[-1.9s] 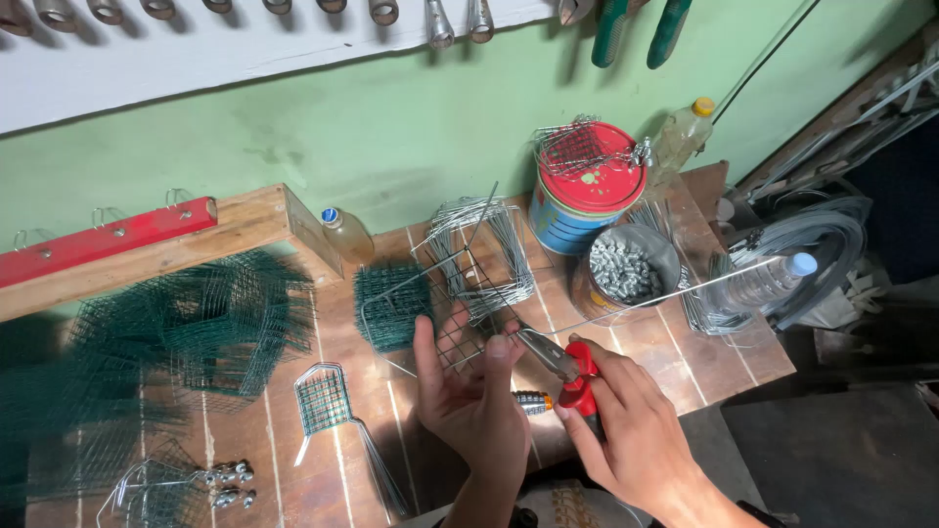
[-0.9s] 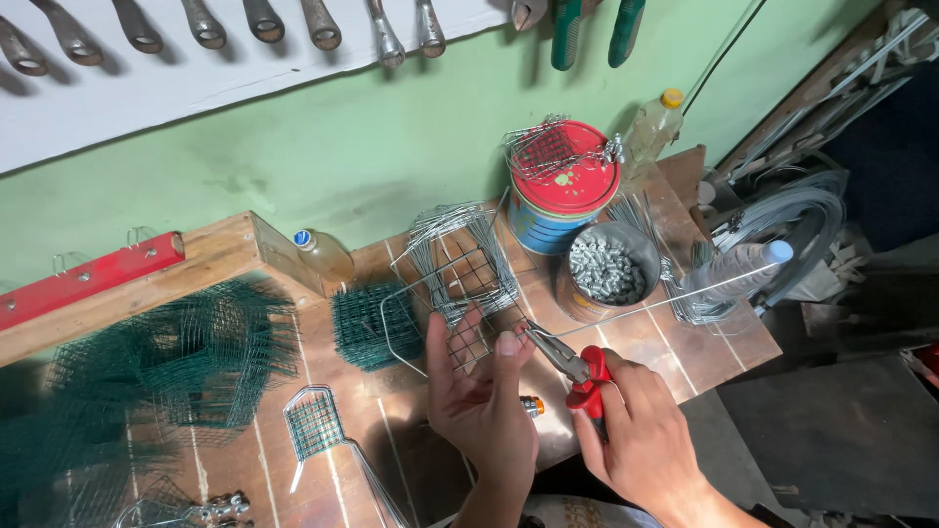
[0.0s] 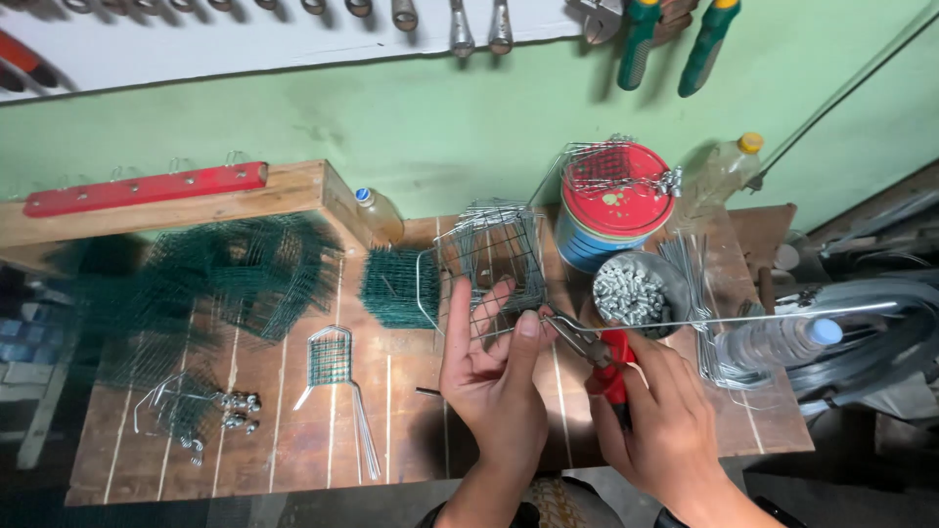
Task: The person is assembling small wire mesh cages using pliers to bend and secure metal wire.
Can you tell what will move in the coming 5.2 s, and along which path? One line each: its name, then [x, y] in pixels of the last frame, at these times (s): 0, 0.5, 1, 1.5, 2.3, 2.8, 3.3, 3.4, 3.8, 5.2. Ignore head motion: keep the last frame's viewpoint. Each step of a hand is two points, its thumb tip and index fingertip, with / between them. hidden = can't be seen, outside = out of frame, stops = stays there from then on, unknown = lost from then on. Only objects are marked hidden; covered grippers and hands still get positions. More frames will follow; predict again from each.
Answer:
red-handled pliers: [605, 361] [582, 351] [510, 366] [495, 347] [512, 339] [514, 336] [520, 321] [520, 318] [502, 322] [510, 323]
wire mesh square on a bent wire frame: [491, 279] [474, 274] [411, 277] [396, 287] [449, 292] [463, 298] [455, 274] [446, 272] [407, 267] [410, 266]
left hand: [527, 323]/[467, 281] [494, 312]/[450, 275] [432, 319]/[374, 283] [405, 328]/[371, 284] [449, 339]/[435, 280] [459, 332]/[466, 287] [464, 311]/[458, 266] [452, 302]/[439, 263] [422, 299]/[389, 271] [399, 314]/[388, 267]
right hand: [600, 394]/[615, 351] [579, 383]/[592, 346] [508, 395]/[506, 392] [490, 377]/[486, 346] [511, 332]/[510, 317] [518, 327]/[516, 317] [511, 324]/[519, 313] [510, 324]/[513, 308] [491, 344]/[483, 321] [507, 356]/[496, 336]

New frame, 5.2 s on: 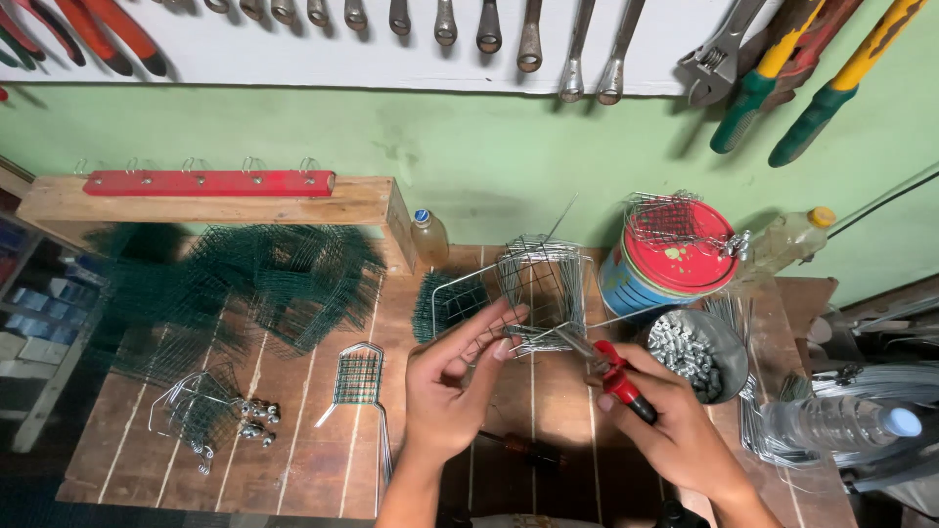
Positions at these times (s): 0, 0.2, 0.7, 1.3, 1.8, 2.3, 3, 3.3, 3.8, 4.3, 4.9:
red-handled pliers: [610, 371] [603, 380] [591, 385] [590, 389] [586, 382] [583, 359] [566, 368] [568, 369] [605, 349] [615, 371] [639, 366]
wire mesh square on a bent wire frame: [524, 299] [521, 294] [515, 295] [521, 296] [526, 295] [524, 340] [520, 340] [522, 317] [564, 303] [579, 299] [595, 291]
left hand: [505, 348]/[501, 298] [509, 351]/[493, 293] [515, 352]/[496, 297] [521, 350]/[504, 301] [519, 341]/[511, 299] [517, 371]/[520, 315] [511, 364]/[518, 321] [521, 354]/[514, 304] [569, 356]/[569, 302] [583, 353]/[571, 313] [591, 333]/[574, 283]
right hand: [604, 405]/[593, 383] [597, 414]/[587, 381] [581, 414]/[580, 399] [579, 418]/[581, 404] [575, 407]/[572, 395] [584, 379]/[580, 349] [562, 380]/[567, 362] [560, 384]/[568, 359] [596, 361]/[600, 333] [601, 372]/[610, 354] [631, 389]/[646, 365]

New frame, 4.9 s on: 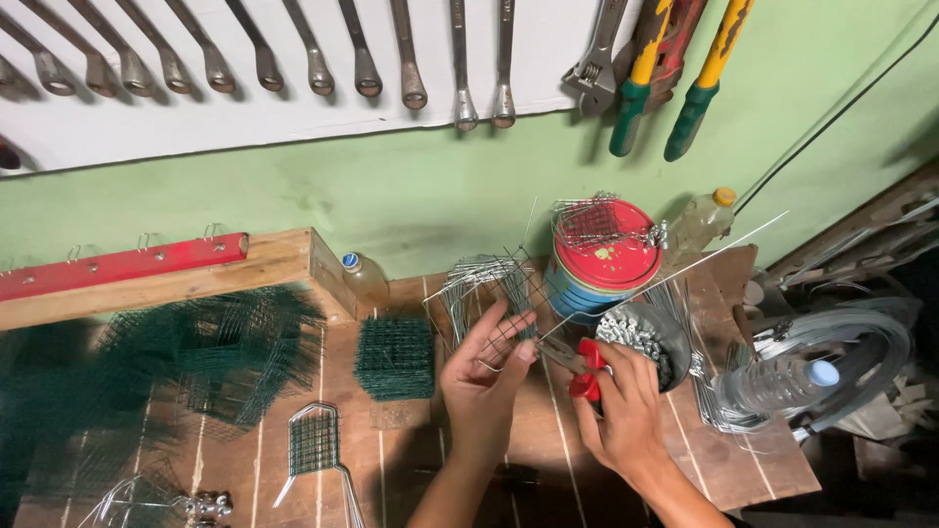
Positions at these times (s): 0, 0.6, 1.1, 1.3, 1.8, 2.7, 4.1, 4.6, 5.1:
red-handled pliers: [581, 367] [586, 384] [600, 369] [603, 368] [614, 390] [596, 392] [598, 386] [587, 407] [590, 407]
wire mesh square on a bent wire frame: [522, 305] [523, 302] [527, 319] [547, 340] [565, 369] [547, 324] [532, 308] [526, 306] [514, 317]
left hand: [526, 347]/[503, 301] [538, 346]/[511, 311] [532, 358]/[516, 306] [541, 375]/[535, 318] [555, 401]/[559, 337] [546, 373]/[533, 325] [513, 364]/[528, 318] [523, 381]/[510, 318] [521, 392]/[504, 333]
right hand: [578, 391]/[587, 365] [581, 406]/[587, 387] [604, 395]/[598, 363] [607, 381]/[607, 361] [603, 386]/[619, 367] [599, 425]/[587, 406] [607, 423]/[595, 421] [594, 436]/[584, 421] [605, 444]/[603, 415]

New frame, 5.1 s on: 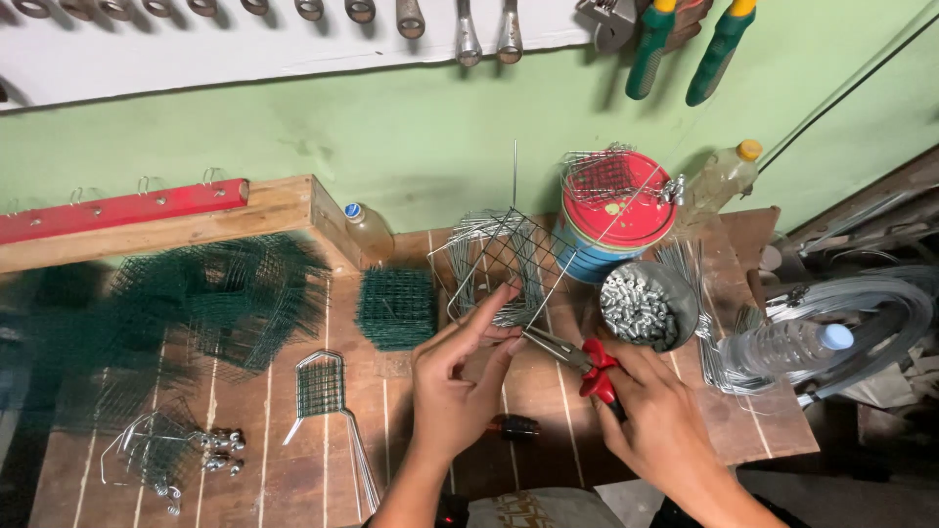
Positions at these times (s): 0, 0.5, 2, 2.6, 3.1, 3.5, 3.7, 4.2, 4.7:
red-handled pliers: [590, 365] [578, 392] [589, 402] [589, 388] [595, 391] [591, 394] [586, 393] [586, 376] [579, 387]
wire mesh square on a bent wire frame: [515, 270] [522, 280] [530, 291] [518, 295] [569, 365] [580, 359] [568, 343] [579, 356] [553, 336]
left hand: [519, 346]/[503, 285] [522, 346]/[518, 306] [536, 363]/[524, 318] [524, 371]/[497, 305] [544, 416]/[555, 329] [542, 404]/[561, 322] [548, 398]/[552, 313] [546, 413]/[557, 324] [547, 405]/[545, 312]
right hand: [603, 402]/[603, 373] [572, 419]/[580, 418] [593, 437]/[591, 421] [594, 428]/[588, 407] [598, 401]/[587, 361] [592, 388]/[591, 368] [581, 388]/[584, 377] [585, 371]/[572, 343] [574, 382]/[577, 372]

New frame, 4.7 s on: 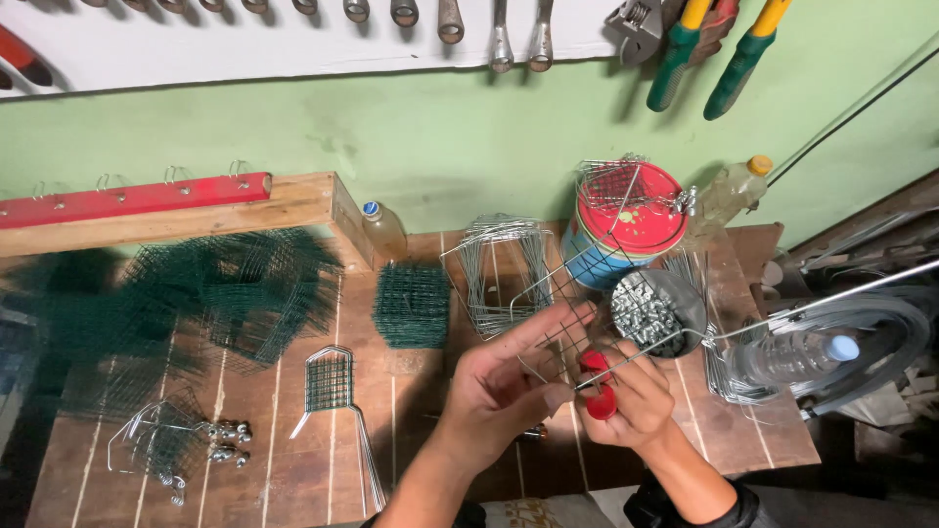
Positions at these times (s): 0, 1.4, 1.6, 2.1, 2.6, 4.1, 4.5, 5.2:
red-handled pliers: [593, 383] [602, 388] [601, 387] [592, 391] [591, 384] [600, 368] [605, 392] [610, 390]
wire mesh square on a bent wire frame: [575, 329] [569, 314] [566, 310] [554, 310] [541, 319] [558, 331] [596, 365] [615, 367]
left hand: [568, 395]/[567, 305] [562, 390]/[549, 322] [560, 389]/[547, 325] [552, 385]/[537, 328] [538, 374]/[531, 334] [542, 404]/[542, 317] [562, 424]/[571, 338] [572, 428]/[580, 346]
right hand: [587, 379]/[592, 368] [600, 397]/[602, 375] [600, 400]/[602, 377] [594, 407]/[590, 381] [600, 414]/[594, 377] [601, 366]/[594, 341] [608, 373]/[609, 361] [606, 378]/[609, 351]

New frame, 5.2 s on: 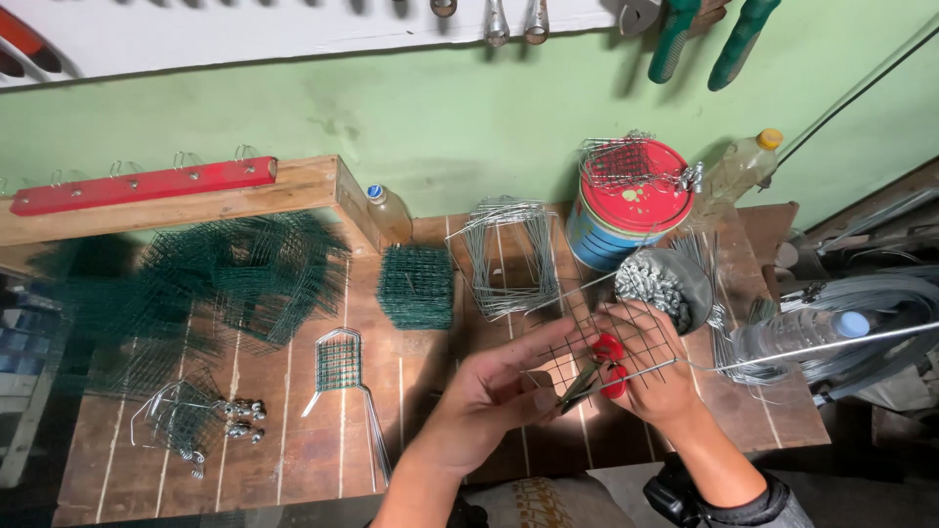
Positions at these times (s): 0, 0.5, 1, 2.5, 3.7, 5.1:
red-handled pliers: [603, 368] [591, 355] [560, 366] [330, 371] stops
wire mesh square on a bent wire frame: [602, 343] [536, 311] [460, 310] [398, 319] [380, 314] [399, 319]
left hand: [557, 404]/[568, 323] [526, 368]/[540, 306] [470, 358]/[445, 304] [351, 319]/[369, 279] [340, 308]/[358, 278] [355, 312]/[368, 281]
right hand: [598, 357]/[601, 329] [592, 366]/[590, 348] [577, 378]/[568, 363] [454, 293]/[445, 296] [439, 312]/[443, 304] [463, 305]/[458, 316]

